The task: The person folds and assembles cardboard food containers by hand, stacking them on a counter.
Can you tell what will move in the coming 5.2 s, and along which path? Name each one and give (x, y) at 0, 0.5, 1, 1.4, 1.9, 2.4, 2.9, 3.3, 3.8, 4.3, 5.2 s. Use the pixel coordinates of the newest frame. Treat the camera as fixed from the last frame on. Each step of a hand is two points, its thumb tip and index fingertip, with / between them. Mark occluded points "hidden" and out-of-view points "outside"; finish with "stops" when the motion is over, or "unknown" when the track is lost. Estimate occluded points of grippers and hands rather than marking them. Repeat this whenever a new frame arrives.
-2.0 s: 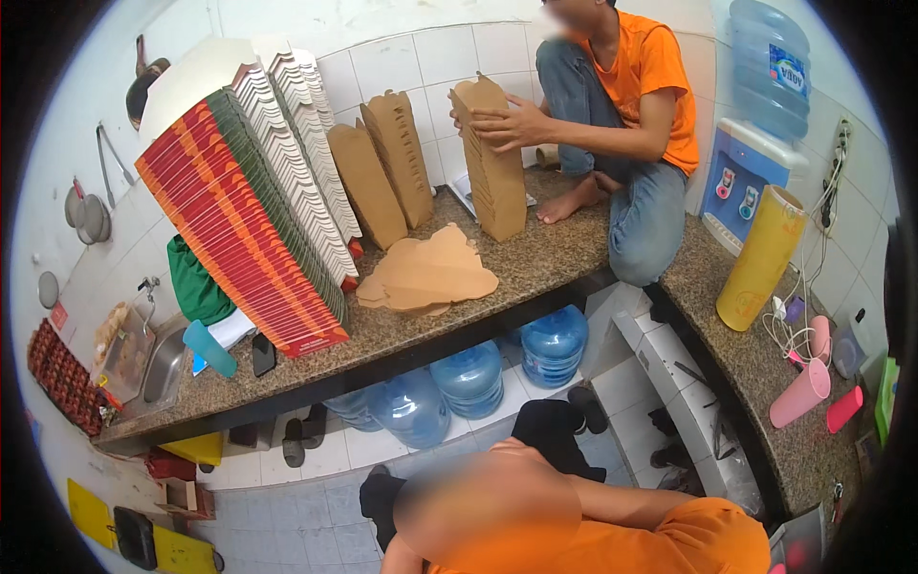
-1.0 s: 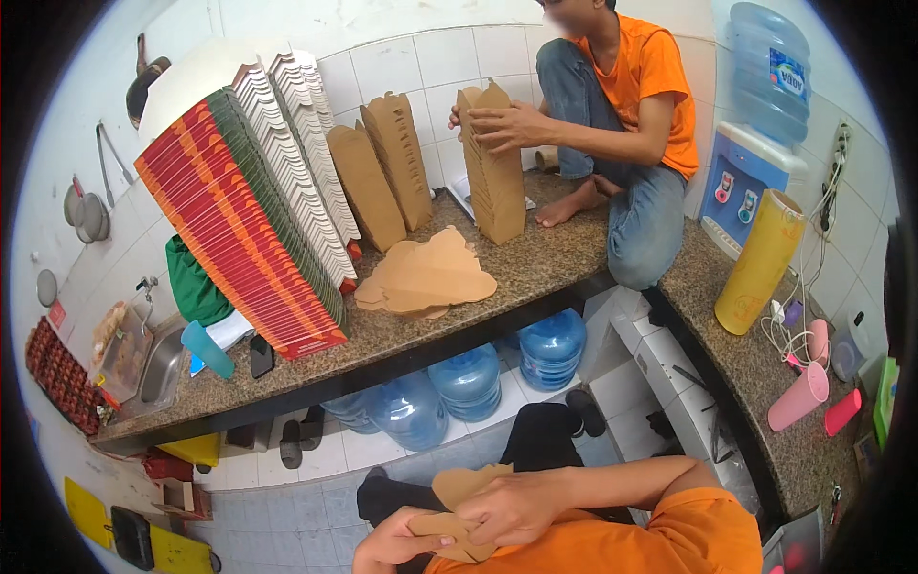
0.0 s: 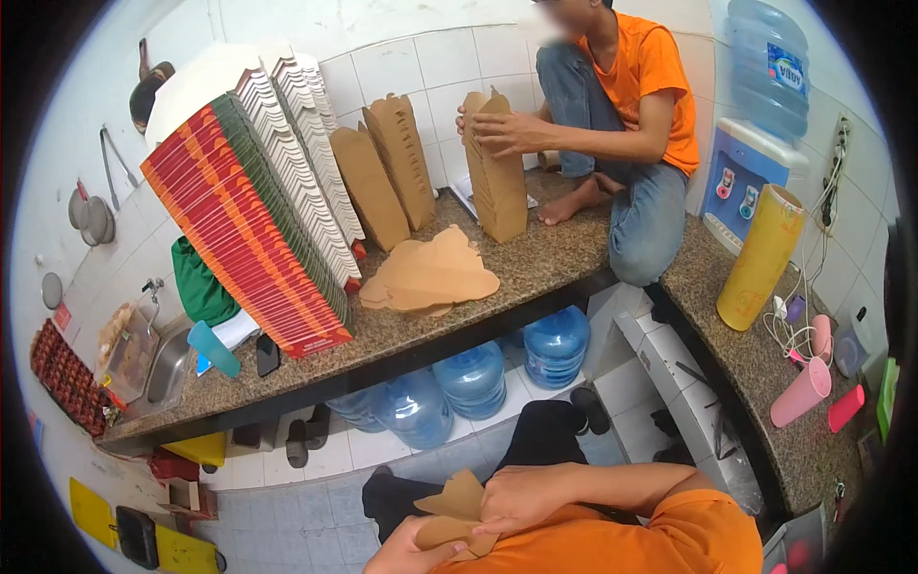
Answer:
brown cardboard food container: (453, 517) (423, 447) (441, 464) (412, 441) (429, 425) (424, 454) (451, 482) (462, 486) (453, 496) (458, 506) (447, 464)
left hand: (465, 543)/(471, 527) (445, 492)/(422, 443) (446, 480)/(405, 442) (431, 472)/(433, 464) (438, 469)/(412, 442) (435, 465)/(438, 449) (472, 506)/(470, 481) (466, 507)/(468, 484) (452, 526)/(463, 506) (469, 536)/(473, 520) (460, 468)/(450, 465)
right hand: (479, 535)/(509, 518) (464, 455)/(458, 413) (460, 448)/(454, 442) (460, 455)/(452, 446) (472, 449)/(475, 443) (468, 449)/(475, 455) (462, 481)/(458, 457) (481, 471)/(479, 467) (486, 515)/(475, 510) (500, 520)/(515, 505) (492, 475)/(508, 466)

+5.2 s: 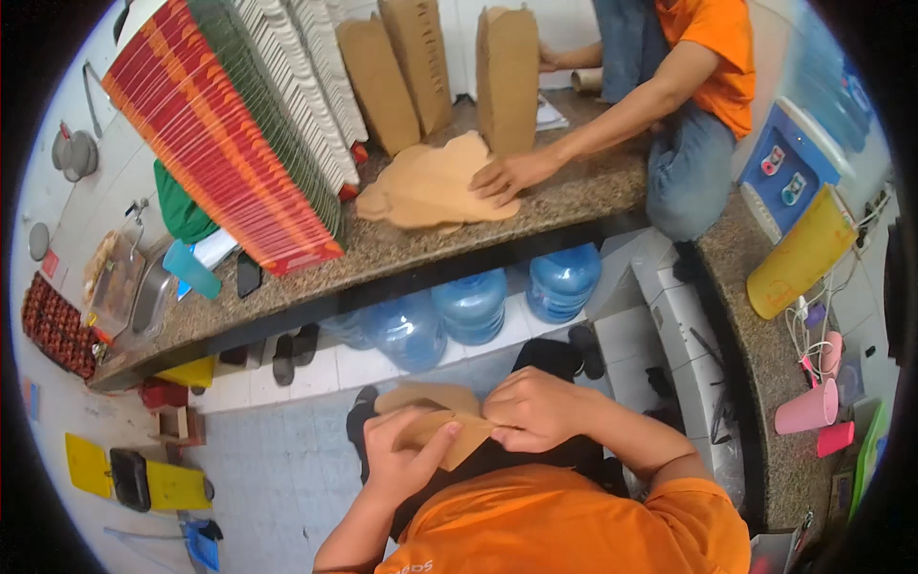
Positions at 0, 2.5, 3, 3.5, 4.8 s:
brown cardboard food container: (442, 422) (594, 161) stops
brown cardboard food container: hidden (441, 157) (441, 157) (435, 151) (436, 384)

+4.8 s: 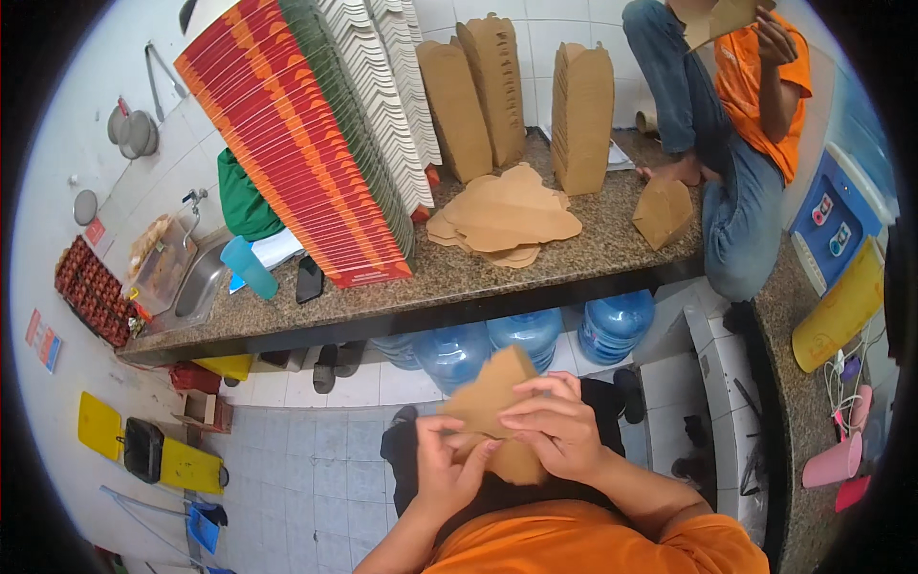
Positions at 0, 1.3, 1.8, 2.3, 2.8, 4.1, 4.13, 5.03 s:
brown cardboard food container: (499, 413) (463, 430) (459, 451) (467, 453) (459, 453) (455, 444) (459, 440) (498, 465)
left hand: (492, 444)/(473, 421) (493, 462)/(488, 432) (492, 483)/(491, 462) (508, 500)/(506, 479) (497, 484)/(487, 466) (480, 466)/(464, 440) (482, 460)/(465, 435) (498, 473)/(486, 461)
right hand: (511, 440)/(504, 424) (522, 460)/(537, 455) (528, 466)/(535, 460) (520, 478)/(533, 475) (524, 469)/(528, 469) (514, 471)/(530, 498) (514, 469)/(530, 497) (524, 453)/(524, 449)

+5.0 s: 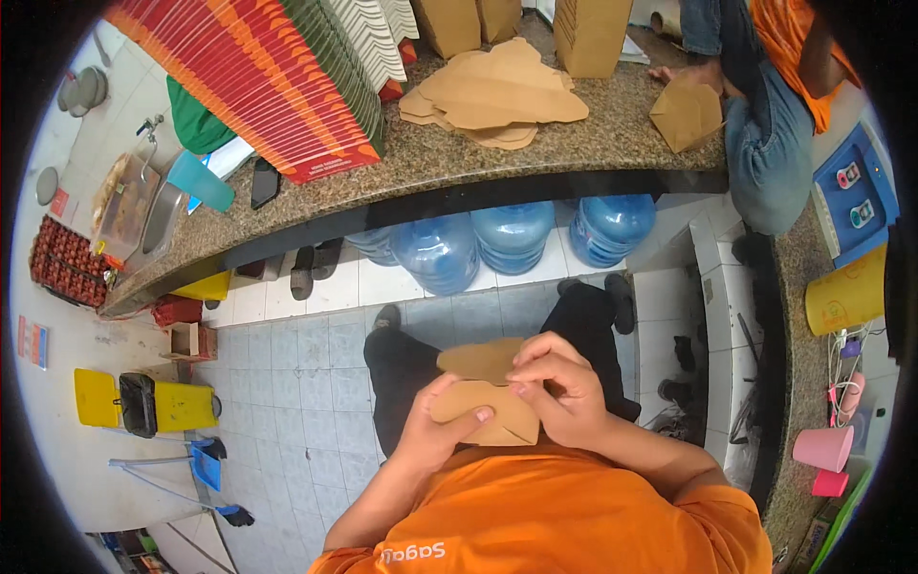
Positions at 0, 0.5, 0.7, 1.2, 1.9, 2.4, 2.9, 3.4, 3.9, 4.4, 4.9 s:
brown cardboard food container: (485, 396) (503, 419) (508, 427) (481, 402) (507, 403) (491, 360) (461, 348) (461, 369) (454, 381) (443, 387) (417, 371)
left hand: (484, 404)/(471, 387) (481, 461)/(488, 444) (476, 466)/(489, 440) (459, 468)/(475, 443) (495, 439)/(488, 368) (483, 400)/(479, 384) (464, 407)/(473, 393) (468, 400)/(446, 351) (477, 416)/(477, 379) (471, 421)/(465, 398) (453, 394)/(435, 364)
right hand: (516, 384)/(516, 380) (514, 478)/(504, 471) (517, 498)/(520, 481) (499, 467)/(519, 448) (515, 402)/(498, 386) (523, 407)/(514, 390) (518, 399)/(503, 388) (508, 413)/(516, 400) (504, 401)/(501, 392) (502, 397)/(519, 421) (488, 413)/(481, 403)

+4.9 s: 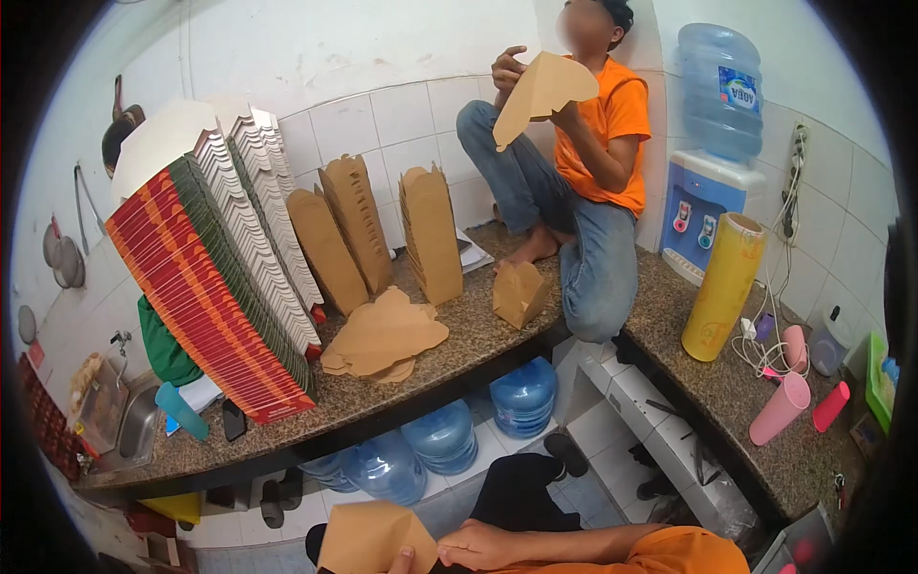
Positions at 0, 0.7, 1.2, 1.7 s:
brown cardboard food container: (376, 541) (442, 551) (423, 547) (427, 554)
left hand: (407, 551)/(388, 534) outside/(452, 558) outside/(429, 564) outside
right hand: (441, 559)/(436, 556) (450, 542)/(454, 538) outside outside/(459, 566)

